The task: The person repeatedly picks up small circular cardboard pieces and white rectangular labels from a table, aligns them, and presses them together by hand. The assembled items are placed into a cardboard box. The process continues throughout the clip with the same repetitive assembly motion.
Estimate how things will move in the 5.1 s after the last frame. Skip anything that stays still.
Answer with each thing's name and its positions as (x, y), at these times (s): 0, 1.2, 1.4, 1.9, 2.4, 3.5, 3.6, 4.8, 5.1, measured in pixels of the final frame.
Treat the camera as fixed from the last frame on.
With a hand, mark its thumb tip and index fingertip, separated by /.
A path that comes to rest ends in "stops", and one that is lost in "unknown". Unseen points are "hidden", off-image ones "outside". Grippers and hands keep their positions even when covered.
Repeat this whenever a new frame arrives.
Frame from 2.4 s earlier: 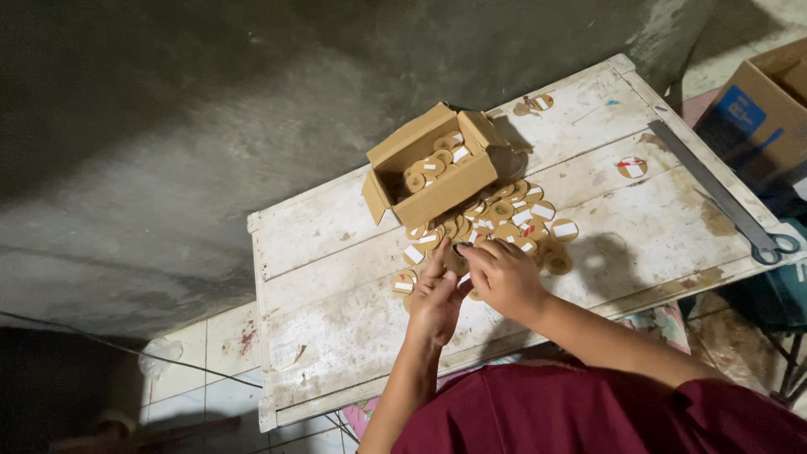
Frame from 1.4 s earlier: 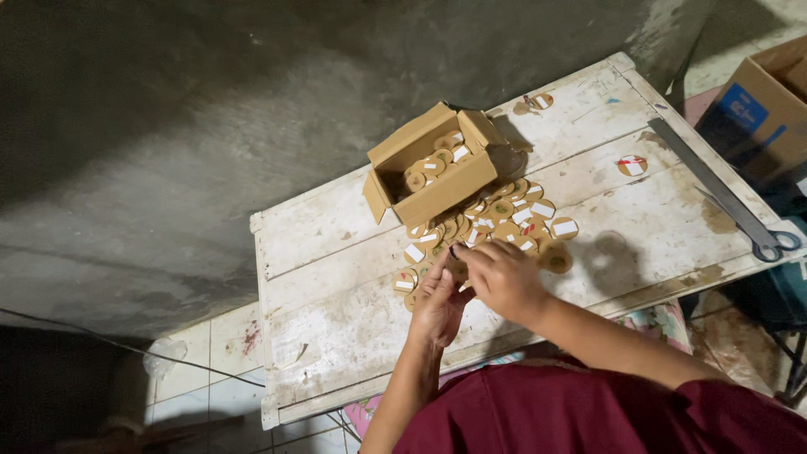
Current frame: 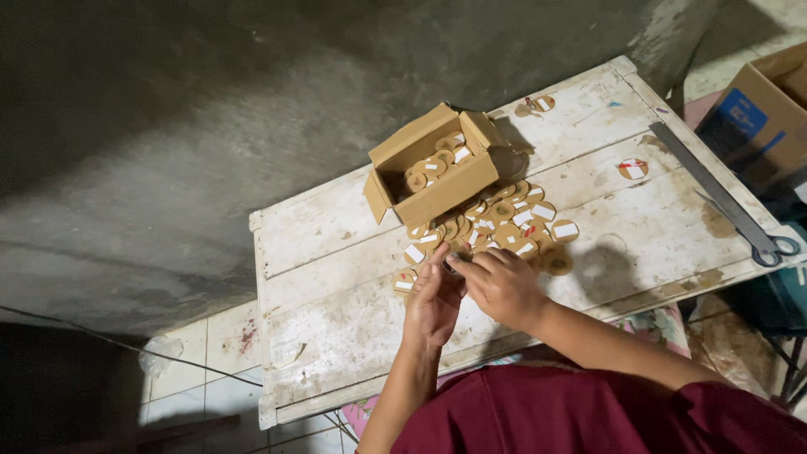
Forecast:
small dark gray sandpaper piece: (450, 264) (455, 260) (453, 271) (456, 259) (462, 249) (452, 266) (457, 248) stops
right hand: (461, 269)/(451, 263) (470, 268)/(455, 259) (458, 284)/(446, 278) (470, 272)/(453, 264) (474, 256)/(460, 248) (455, 283)/(441, 271) (465, 265)/(452, 250) (463, 266)/(451, 246) (466, 259)/(457, 243)

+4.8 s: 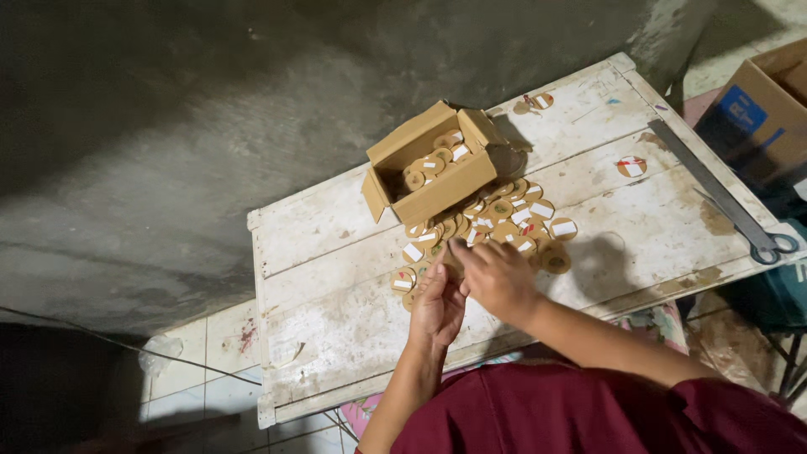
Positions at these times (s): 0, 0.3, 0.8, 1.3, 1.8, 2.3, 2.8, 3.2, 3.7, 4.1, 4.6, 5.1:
small dark gray sandpaper piece: (455, 245) (455, 243) (451, 268) (450, 285) (456, 247) (442, 266) (449, 259) (446, 270) (453, 254) stops
left hand: (443, 265)/(447, 244) (445, 264)/(449, 244) (444, 260)/(455, 258) (441, 271)/(447, 250) (451, 271)/(449, 251) (448, 273)/(445, 261) (439, 267)/(445, 257) (436, 265)/(442, 260) (433, 267)/(434, 258) (443, 270)/(441, 261) (447, 276)/(443, 248) (448, 278)/(442, 247)
right hand: (462, 265)/(449, 246) (464, 258)/(454, 243) (459, 280)/(456, 266) (451, 289)/(449, 279) (465, 254)/(462, 247) (453, 278)/(442, 269) (457, 272)/(448, 260) (453, 282)/(442, 274) (466, 261)/(455, 252) stops

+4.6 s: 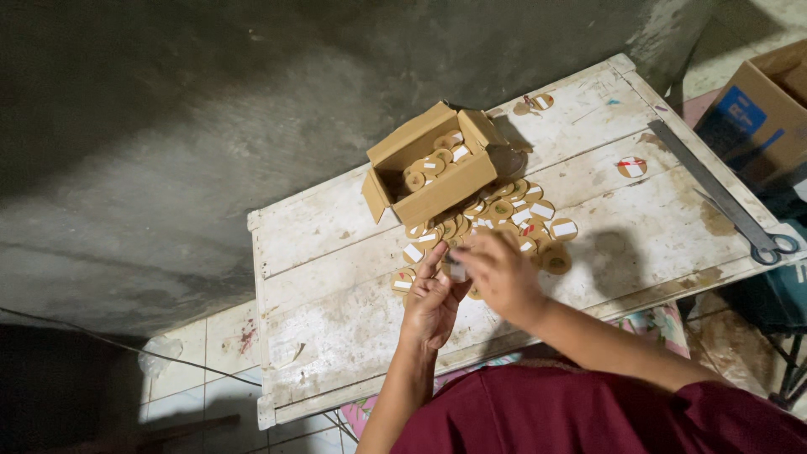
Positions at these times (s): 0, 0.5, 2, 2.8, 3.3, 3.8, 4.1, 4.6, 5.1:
small dark gray sandpaper piece: (454, 256) (454, 253) (443, 267) (457, 262) (448, 274) (463, 248) (454, 267) (455, 255) (456, 259)
left hand: (447, 276)/(443, 248) (449, 278)/(443, 248) (444, 273)/(440, 242) (438, 270)/(437, 245) stops
right hand: (466, 261)/(454, 255) (466, 261)/(453, 253) (457, 277)/(443, 267) (464, 273)/(452, 262) (461, 280)/(449, 276) (475, 260)/(458, 251) (462, 275)/(448, 267) (469, 265)/(451, 253) (461, 274)/(448, 264)

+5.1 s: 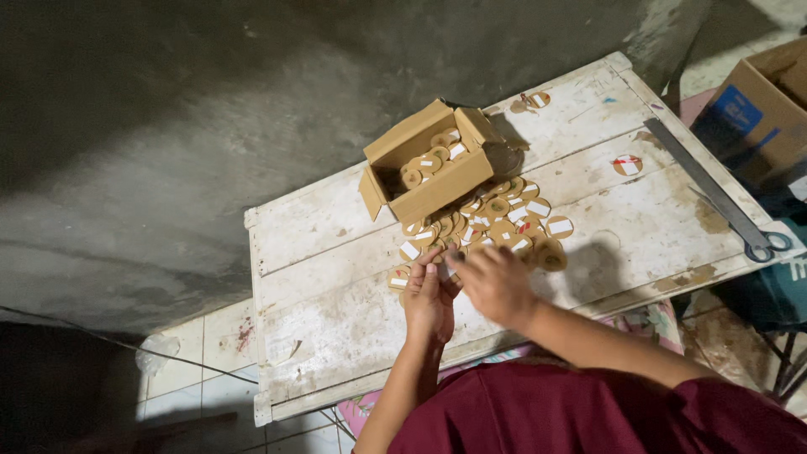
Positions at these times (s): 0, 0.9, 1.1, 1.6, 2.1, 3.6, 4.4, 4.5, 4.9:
round cardboard disc with white label: (450, 267) (454, 262) (449, 262) (453, 262) (456, 262) (450, 266) (458, 258) (458, 249) (463, 234)
small dark gray sandpaper piece: (453, 256) (458, 244) (454, 258) (455, 248) (456, 251) (459, 252) (454, 245) (454, 237) (477, 227)
left hand: (431, 262)/(439, 246) (446, 264)/(449, 251) (444, 262)/(450, 248) (448, 264)/(452, 248) (459, 273)/(453, 248) (442, 271)/(445, 260) (445, 255)/(453, 245) (445, 243)/(453, 235) (466, 242)/(468, 248)
right hand: (457, 271)/(444, 260) (470, 254)/(453, 242) (463, 271)/(444, 263) (465, 261)/(446, 250) (467, 260)/(451, 252) (465, 256)/(454, 249) (468, 250)/(453, 242) (468, 241)/(451, 235) (474, 232)/(468, 218)

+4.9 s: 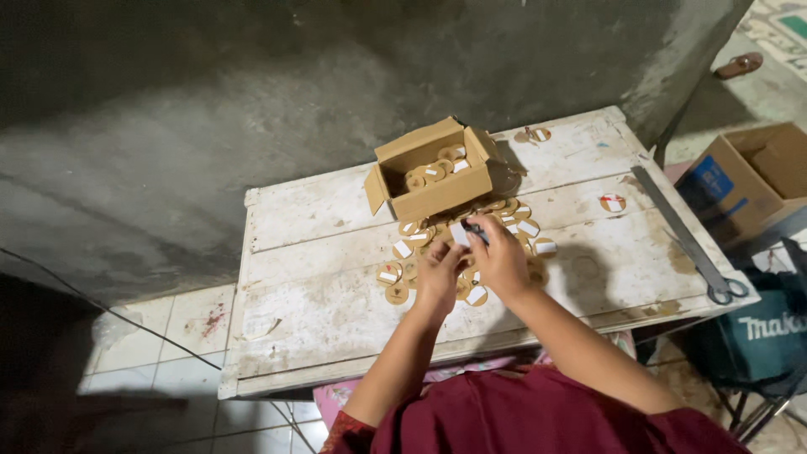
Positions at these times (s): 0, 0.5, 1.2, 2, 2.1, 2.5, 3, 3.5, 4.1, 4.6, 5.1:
round cardboard disc with white label: (460, 235) (471, 257) (472, 261) (468, 261) (468, 266) (469, 265) (471, 263) (460, 264) (458, 266) (455, 270) (462, 268)
small dark gray sandpaper piece: (474, 230) (473, 245) (477, 246) (462, 260) (469, 254) (471, 249) (475, 245) (464, 259) (462, 260) (457, 267) (472, 260)
left hand: (462, 244)/(462, 249) (464, 259)/(473, 254) (460, 266)/(472, 260) (467, 272)/(476, 266) (472, 268)/(482, 257) (470, 271)/(480, 262) (468, 272)/(476, 256) (466, 270)/(471, 265) (465, 272)/(469, 274) stops
right hand: (471, 233)/(467, 220) (484, 257)/(476, 251) (485, 257)/(478, 248) (471, 273)/(461, 266) (478, 266)/(467, 258) (483, 264)/(470, 253) (487, 258)/(476, 248) (476, 271)/(463, 261) (474, 267)/(464, 260) (471, 270)/(460, 263) (477, 266)/(473, 260)

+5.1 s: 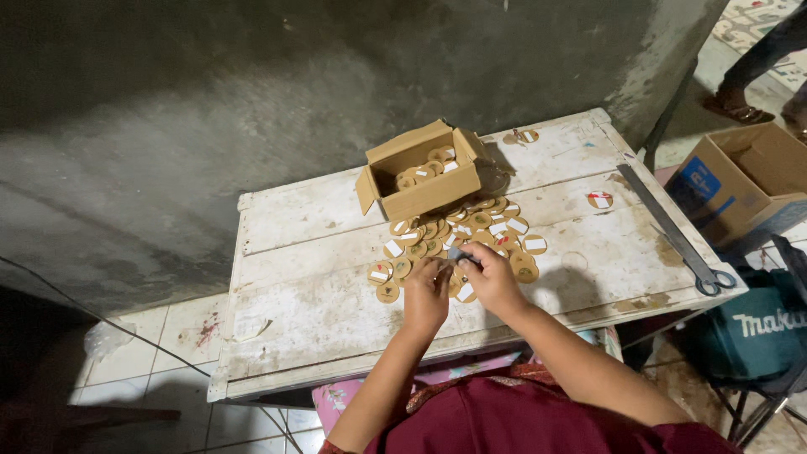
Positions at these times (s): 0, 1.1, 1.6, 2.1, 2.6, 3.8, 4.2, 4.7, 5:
round cardboard disc with white label: (448, 262) (448, 263) (450, 264) (450, 262) (446, 261) (446, 274) (442, 266) (415, 187) (425, 173)
left hand: (449, 265)/(452, 266) (449, 269)/(449, 267) (448, 273)/(450, 276) (448, 268)/(449, 273) (435, 263)/(449, 264) (441, 265)/(453, 265) (434, 258)/(440, 262) (418, 185)/(396, 164) (459, 245)/(462, 242)

